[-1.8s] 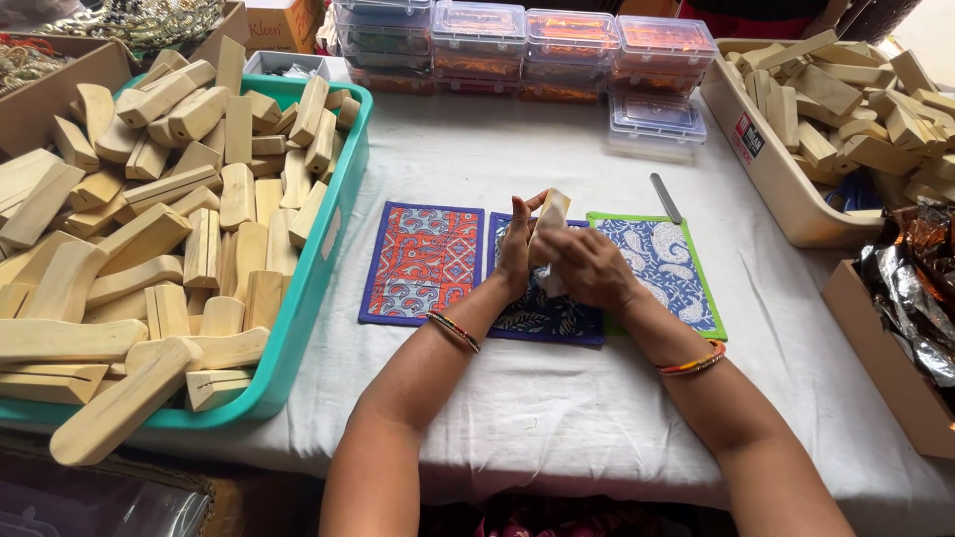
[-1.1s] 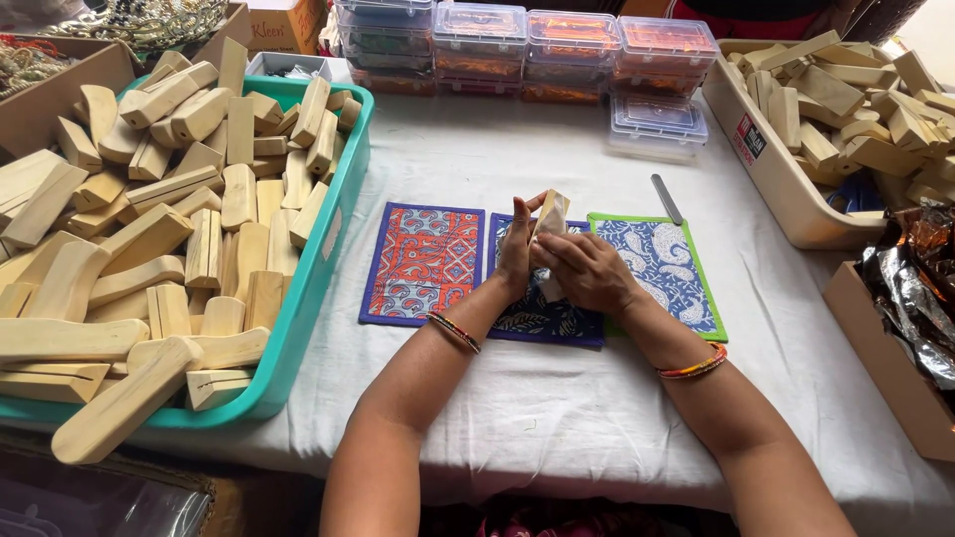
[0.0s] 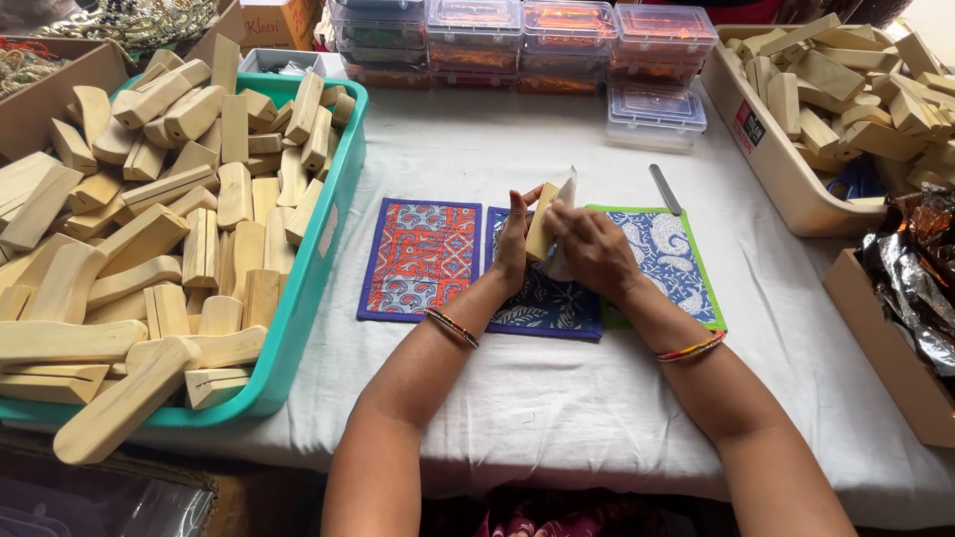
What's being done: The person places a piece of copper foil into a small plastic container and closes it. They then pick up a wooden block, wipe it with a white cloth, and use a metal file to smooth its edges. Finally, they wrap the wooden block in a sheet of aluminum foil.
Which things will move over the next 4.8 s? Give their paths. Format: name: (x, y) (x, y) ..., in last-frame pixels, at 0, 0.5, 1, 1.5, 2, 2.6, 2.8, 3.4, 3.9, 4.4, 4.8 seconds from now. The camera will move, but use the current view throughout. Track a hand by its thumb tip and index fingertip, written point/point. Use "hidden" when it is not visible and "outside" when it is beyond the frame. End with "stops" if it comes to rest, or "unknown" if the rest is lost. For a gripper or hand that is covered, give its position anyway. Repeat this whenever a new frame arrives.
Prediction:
right hand: (562, 233)/(551, 205) (559, 238)/(550, 212) (543, 254)/(538, 222) (542, 254)/(535, 228) (544, 255)/(537, 227) (546, 255)/(543, 222) (545, 255)/(533, 237) (555, 240)/(548, 222) (559, 241)/(550, 219) (565, 233)/(552, 215) (554, 249)/(544, 233)

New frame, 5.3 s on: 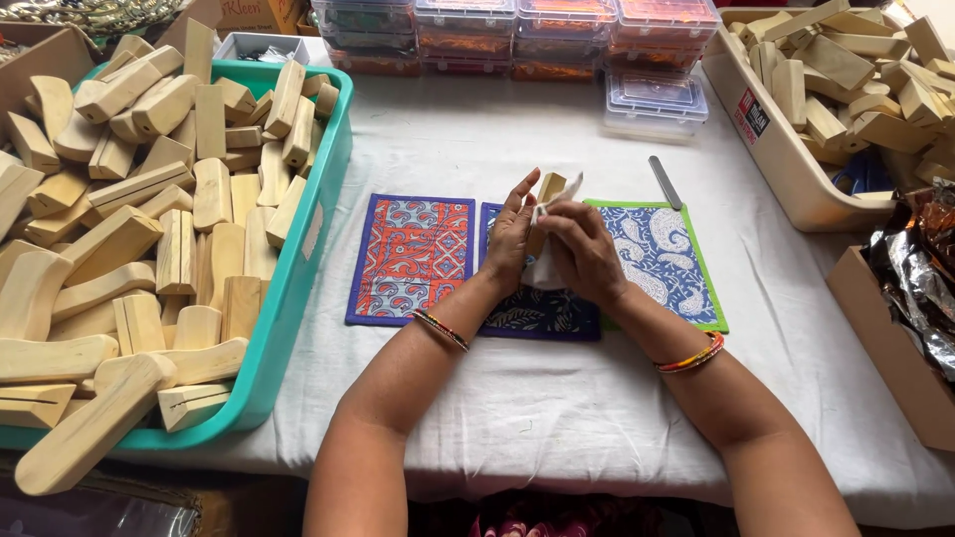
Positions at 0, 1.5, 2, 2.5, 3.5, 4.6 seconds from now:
pale wooden block: (546, 204) (544, 206) (535, 224) (530, 219) (546, 207) (542, 219)
white cloth: (552, 236) (559, 221) (554, 226) (553, 239) (544, 225) (559, 218)
left hand: (528, 194)/(543, 172) (533, 199)/(547, 180) (530, 198)/(538, 169) (545, 209)/(567, 206) (539, 207)/(552, 185) (533, 204)/(552, 191)
right hand: (545, 242)/(536, 232) (548, 246)/(534, 228) (538, 260)/(527, 243) (541, 257)/(527, 245) (539, 241)/(537, 221) (550, 223)/(548, 211)

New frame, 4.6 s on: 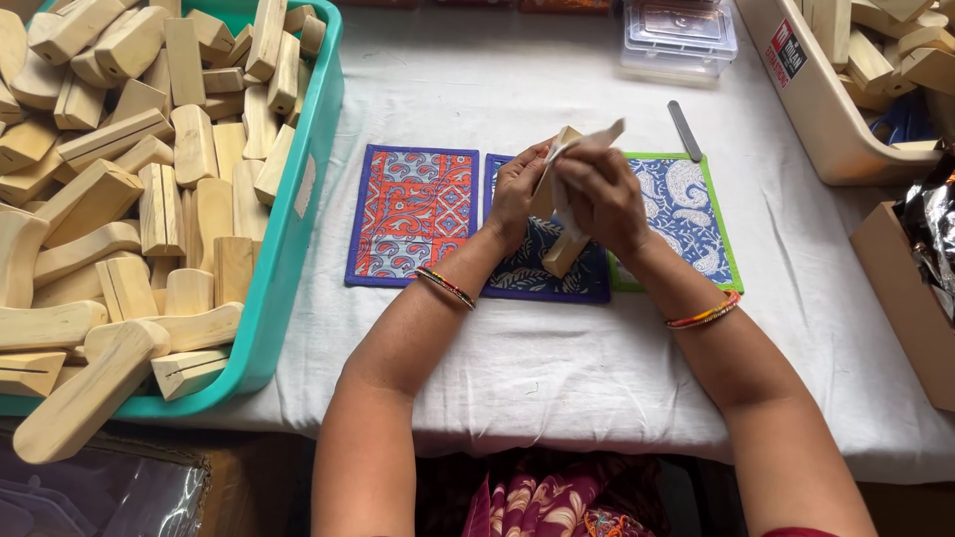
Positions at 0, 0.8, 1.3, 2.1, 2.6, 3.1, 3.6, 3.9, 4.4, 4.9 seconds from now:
white cloth: (570, 172) (576, 168) (575, 168) (584, 156) (575, 172) (583, 152) (583, 152) (585, 147) (582, 150) (570, 166)

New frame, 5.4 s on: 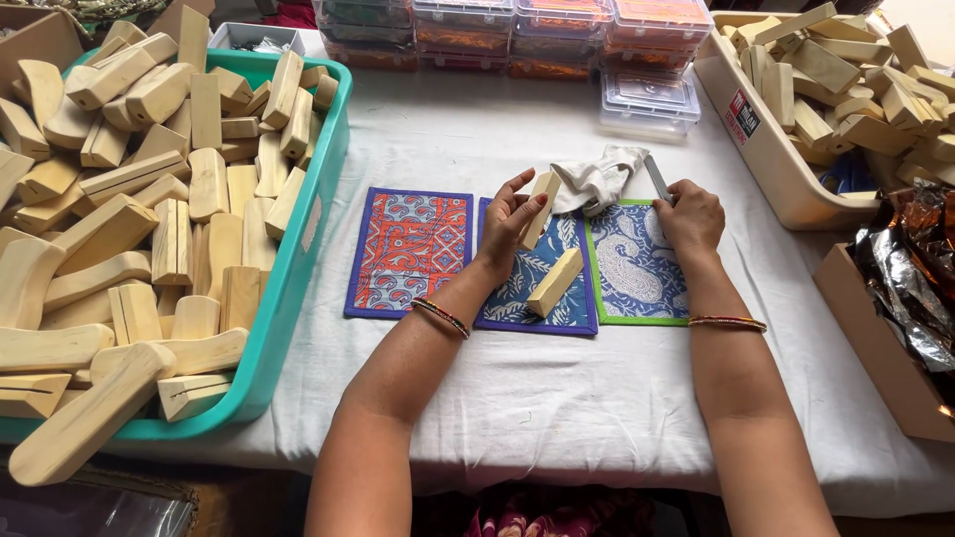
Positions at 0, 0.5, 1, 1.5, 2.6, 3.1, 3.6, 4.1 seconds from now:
pale wooden block: (539, 209) (533, 208) (535, 209) (526, 203) (517, 198) (517, 198) (528, 204) (530, 204)
pale wooden block: (555, 282) (555, 282) (555, 282) (555, 282) (555, 282) (574, 223) (607, 212) (607, 212)
flat metal file: (658, 180) (659, 176) (655, 180) (518, 204) (562, 174) (532, 237) (525, 231) (565, 210)
left hand: (546, 197)/(534, 174) (531, 190)/(530, 174) (535, 191)/(535, 178) (510, 184)/(524, 172) (505, 181)/(514, 167) (510, 184)/(507, 166) (511, 188)/(527, 174) (517, 195)/(529, 178)
right hand: (656, 202)/(667, 195) (670, 193)/(673, 186) (660, 198)/(670, 187) (540, 236)/(536, 209) (562, 214)/(562, 192) (531, 239)/(518, 234) (545, 259)/(535, 228) (572, 234)/(572, 205)

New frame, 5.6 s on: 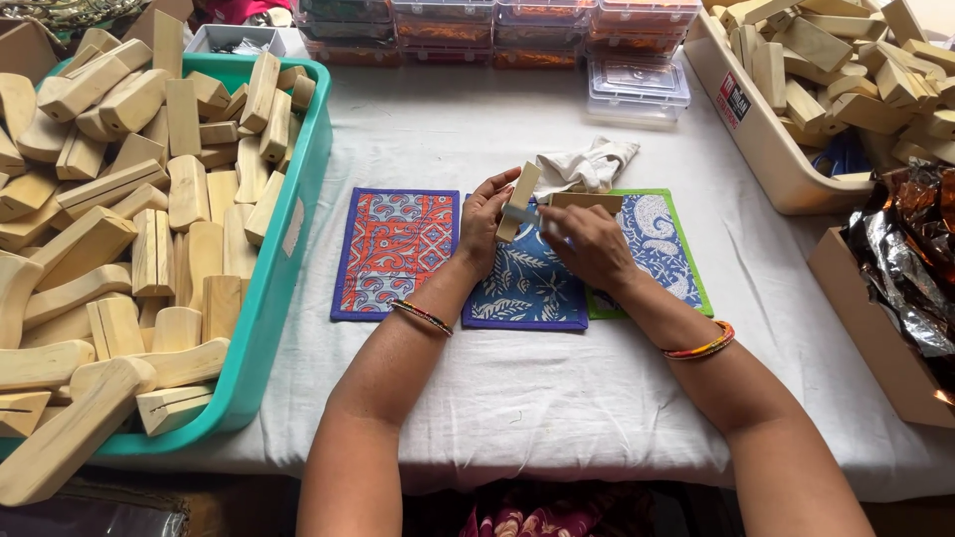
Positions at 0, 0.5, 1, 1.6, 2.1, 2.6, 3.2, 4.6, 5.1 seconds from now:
flat metal file: (528, 218) (528, 229) (532, 216) (523, 226) (521, 226) (547, 194) (505, 275) (541, 194) (529, 225)
left hand: (507, 188)/(520, 170) (510, 187)/(528, 178) (506, 188)/(527, 181) (509, 191)/(525, 189) (497, 187)/(515, 180) stops
right hand: (540, 236)/(542, 211) (538, 247)/(541, 222) (547, 236)/(557, 228) (533, 245)/(544, 233) (549, 232)/(536, 209) (562, 215)/(560, 185) (528, 257)/(528, 237) (557, 218)/(552, 193) (543, 241)/(543, 223)

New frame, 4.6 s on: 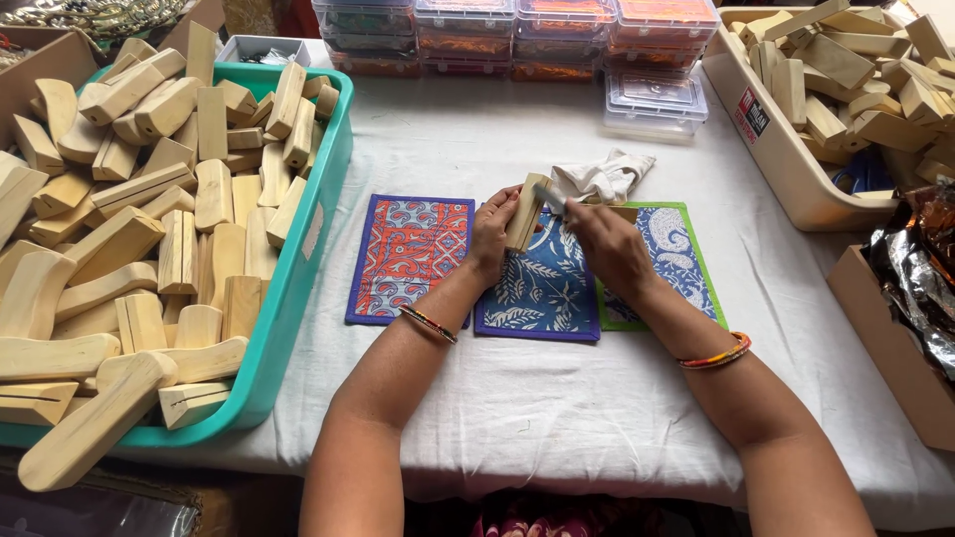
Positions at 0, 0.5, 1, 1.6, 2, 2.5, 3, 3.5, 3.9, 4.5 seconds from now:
flat metal file: (555, 201) (543, 232) (539, 233) (544, 221) (531, 236) (539, 209) (551, 198) (554, 195) (531, 240) (564, 201)
left hand: (514, 193)/(534, 187) (515, 193)/(534, 185) (518, 196)/(535, 189) (516, 206)/(533, 199) (516, 201)/(532, 198) (519, 197)/(534, 191) (520, 200)/(532, 188) (515, 194)/(530, 184) (521, 197)/(534, 186) (537, 205)/(547, 197)
right hand: (571, 226)/(566, 201) (556, 248)/(556, 230) (548, 247)/(554, 229) (551, 238)/(557, 223) (543, 249)/(543, 231) (547, 221)/(556, 217) (558, 215)/(566, 204) (561, 214)/(569, 207) (543, 250)/(552, 241) (566, 210)/(571, 203)

